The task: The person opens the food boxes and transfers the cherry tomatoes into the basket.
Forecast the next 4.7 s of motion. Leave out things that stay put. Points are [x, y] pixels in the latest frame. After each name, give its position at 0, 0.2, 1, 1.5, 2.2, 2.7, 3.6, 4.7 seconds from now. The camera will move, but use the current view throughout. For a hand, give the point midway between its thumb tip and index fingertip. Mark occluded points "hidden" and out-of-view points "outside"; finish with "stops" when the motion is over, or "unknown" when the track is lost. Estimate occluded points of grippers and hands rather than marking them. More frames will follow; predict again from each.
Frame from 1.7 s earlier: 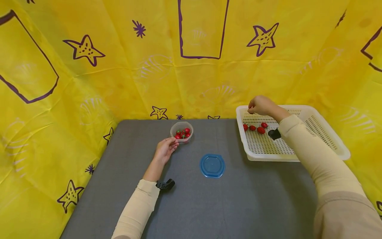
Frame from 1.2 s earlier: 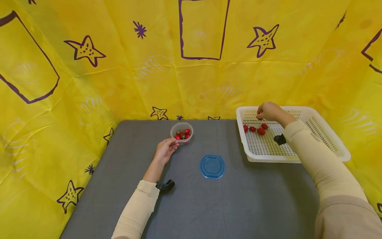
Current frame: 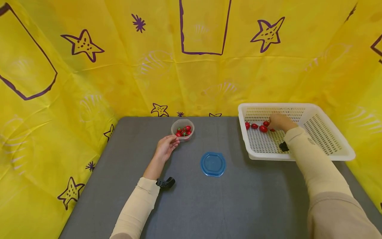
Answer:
right hand: [271, 129] [271, 130] [269, 124] [257, 115] [230, 113] [213, 113] [192, 121] [183, 130]

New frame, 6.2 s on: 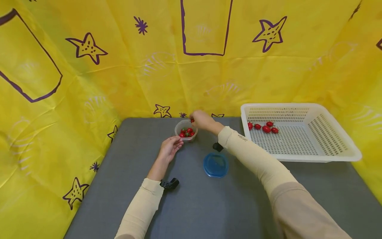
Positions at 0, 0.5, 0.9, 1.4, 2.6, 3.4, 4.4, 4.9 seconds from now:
red cherry tomato: [192, 120] [200, 114] [207, 110] [225, 104] [259, 107] [272, 115] [276, 123] [278, 127]
right hand: [189, 122] [195, 117] [202, 112] [220, 106] [256, 109] [272, 118] [278, 126] [270, 120]

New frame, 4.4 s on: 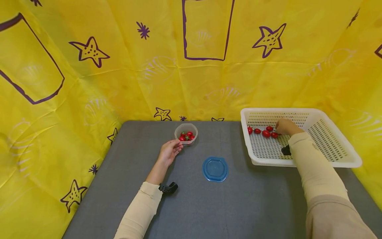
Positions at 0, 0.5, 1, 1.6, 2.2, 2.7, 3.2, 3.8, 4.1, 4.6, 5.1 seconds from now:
right hand: [278, 131] [270, 124] [257, 114] [231, 112] [206, 117] [193, 123] [183, 131] [179, 139] stops

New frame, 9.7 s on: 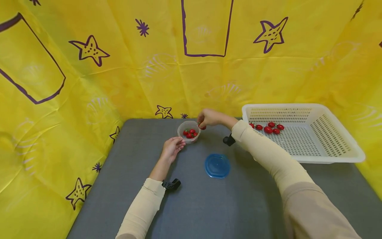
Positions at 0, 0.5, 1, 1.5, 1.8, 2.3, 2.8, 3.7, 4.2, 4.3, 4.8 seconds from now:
red cherry tomato: [203, 127] [217, 121] [235, 120] [252, 121] [257, 125] [260, 135] [259, 138] [255, 139] stops
right hand: [197, 126] [212, 120] [230, 117] [247, 118] [253, 124] [256, 136] [253, 137] [252, 120] [243, 113] [241, 113] [222, 111]

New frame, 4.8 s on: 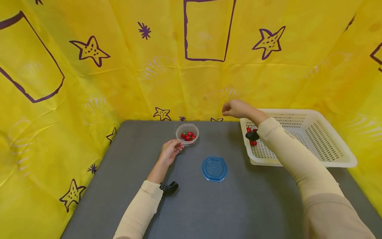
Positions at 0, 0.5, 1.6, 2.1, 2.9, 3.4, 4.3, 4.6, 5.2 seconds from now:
red cherry tomato: [187, 138] [187, 138] [187, 138] [187, 138] [186, 137] [185, 136] [196, 125] [204, 121] [223, 116]
right hand: [221, 114] [205, 119] [186, 130] [184, 136] [184, 140] [182, 139] [192, 128] [201, 123] [220, 118]

